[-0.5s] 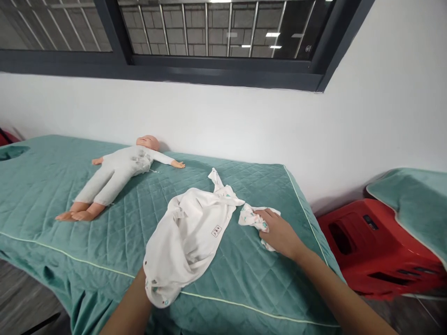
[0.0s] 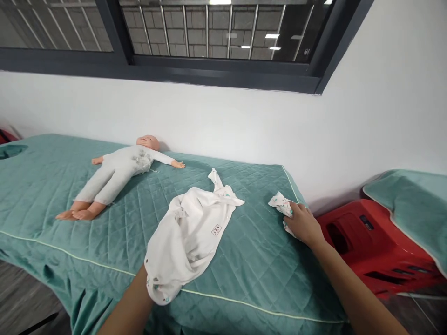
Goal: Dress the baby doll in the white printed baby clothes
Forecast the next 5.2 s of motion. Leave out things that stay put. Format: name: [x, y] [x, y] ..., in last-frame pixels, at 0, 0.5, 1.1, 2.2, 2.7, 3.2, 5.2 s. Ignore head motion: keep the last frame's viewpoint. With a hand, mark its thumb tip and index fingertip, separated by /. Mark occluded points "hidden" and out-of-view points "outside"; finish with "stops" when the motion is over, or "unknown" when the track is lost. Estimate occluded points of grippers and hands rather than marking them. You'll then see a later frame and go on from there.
white printed baby shirt: hidden [177, 234] [197, 246] [218, 198] [211, 223] [211, 224] [212, 199]
white printed baby pants: [285, 209] [300, 219] stops
right hand: [289, 215]/[287, 204] [227, 229]/[230, 223] [222, 208]/[216, 197] [275, 174]/[265, 178] [239, 198]/[235, 196] [215, 198]/[225, 197] [221, 183]/[224, 173]

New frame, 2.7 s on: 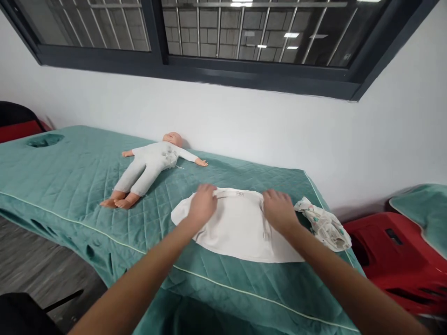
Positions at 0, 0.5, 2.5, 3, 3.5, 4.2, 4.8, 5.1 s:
white printed baby shirt: [240, 223] [237, 224] [236, 199] [238, 196] [241, 198] [238, 196] stops
left hand: [214, 195]/[217, 190] [223, 199]/[221, 195] unknown
right hand: [269, 201]/[262, 198] [241, 199]/[249, 198] [246, 184]/[248, 175] [248, 180]/[251, 176] [247, 179]/[249, 174] [246, 178]/[249, 172] [243, 181]/[250, 175] [245, 198]/[246, 190]

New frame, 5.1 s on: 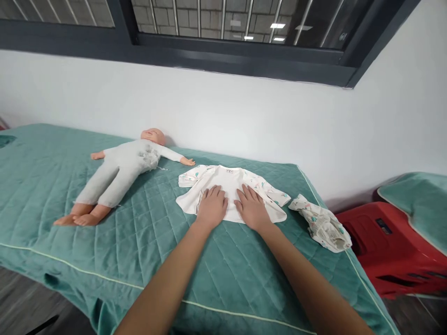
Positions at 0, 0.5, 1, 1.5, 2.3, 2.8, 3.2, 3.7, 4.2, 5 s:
left hand: [225, 198]/[226, 195] [219, 208]/[215, 216] [181, 184]/[176, 179] [178, 173]/[176, 173] [186, 184]/[187, 187] [217, 212]/[218, 209] [188, 213]/[192, 205] [204, 205]/[208, 204] [195, 205]/[199, 200] [250, 190]/[251, 179]
right hand: [237, 200]/[238, 191] [240, 213]/[245, 222] [228, 193]/[229, 194] [215, 175]/[217, 169] [220, 173]/[219, 174] [227, 175]/[225, 171] [227, 176]/[224, 173] [219, 172]/[220, 168] [224, 180]/[221, 175] [277, 190]/[279, 189]

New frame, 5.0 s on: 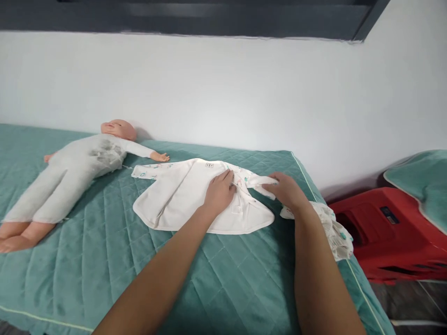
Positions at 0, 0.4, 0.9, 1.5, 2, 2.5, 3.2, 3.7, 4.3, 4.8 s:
left hand: [231, 185]/[234, 172] [225, 185]/[227, 174] [224, 185]/[230, 177] [223, 174]/[228, 167] [231, 187]/[236, 182] [234, 190]/[240, 180] [232, 177]/[238, 173] [200, 178]/[194, 171] [188, 169]/[189, 158] [189, 170]/[189, 160]
right hand: [264, 184]/[266, 182] [277, 171]/[279, 173] [279, 176]/[280, 168] [229, 185]/[233, 179] [257, 174]/[260, 168] [253, 177]/[256, 177] [228, 176]/[226, 169] [210, 180]/[219, 170] [225, 170]/[232, 158] [221, 171]/[228, 160]

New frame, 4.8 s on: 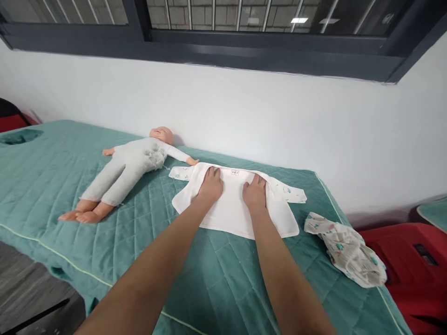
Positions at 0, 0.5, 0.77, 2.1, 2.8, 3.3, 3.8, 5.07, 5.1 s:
white printed baby shirt: [234, 201] [233, 204] [232, 202] [209, 196] [209, 196] [212, 206] [209, 205] [217, 199] [217, 199]
baby doll: [137, 159] [137, 159] [137, 159] [142, 148] [247, 190] [245, 190] [244, 193] [255, 197] [255, 197]
left hand: [220, 179]/[221, 169] [221, 178]/[221, 170] [223, 183]/[223, 175] [114, 146]/[131, 156] [230, 187]/[235, 186] [213, 179]/[213, 175] [208, 179]/[211, 179] [201, 173]/[199, 171] [201, 173]/[197, 171]
right hand: [249, 183]/[256, 174] [247, 182]/[256, 173] [241, 187]/[252, 179] [149, 120]/[164, 121] [253, 154]/[267, 151] [247, 150]/[248, 152] [209, 172]/[212, 168] [248, 163]/[251, 159] [257, 162]/[259, 159]

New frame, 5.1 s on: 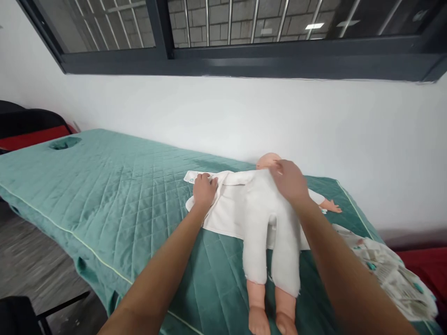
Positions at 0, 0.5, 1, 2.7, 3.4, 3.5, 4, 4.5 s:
white printed baby shirt: [229, 205] [229, 205] [222, 207] hidden [226, 184] [227, 184] [236, 192] [272, 210]
baby doll: [270, 205] [268, 201] [256, 196] [245, 198] [241, 199] stops
left hand: [214, 178]/[211, 176] [216, 179]/[218, 180] [233, 169]/[232, 174] unknown
right hand: [272, 168]/[273, 165] [293, 184]/[294, 181] [280, 186]/[279, 179] [263, 192]/[262, 179] [261, 188]/[261, 180] stops

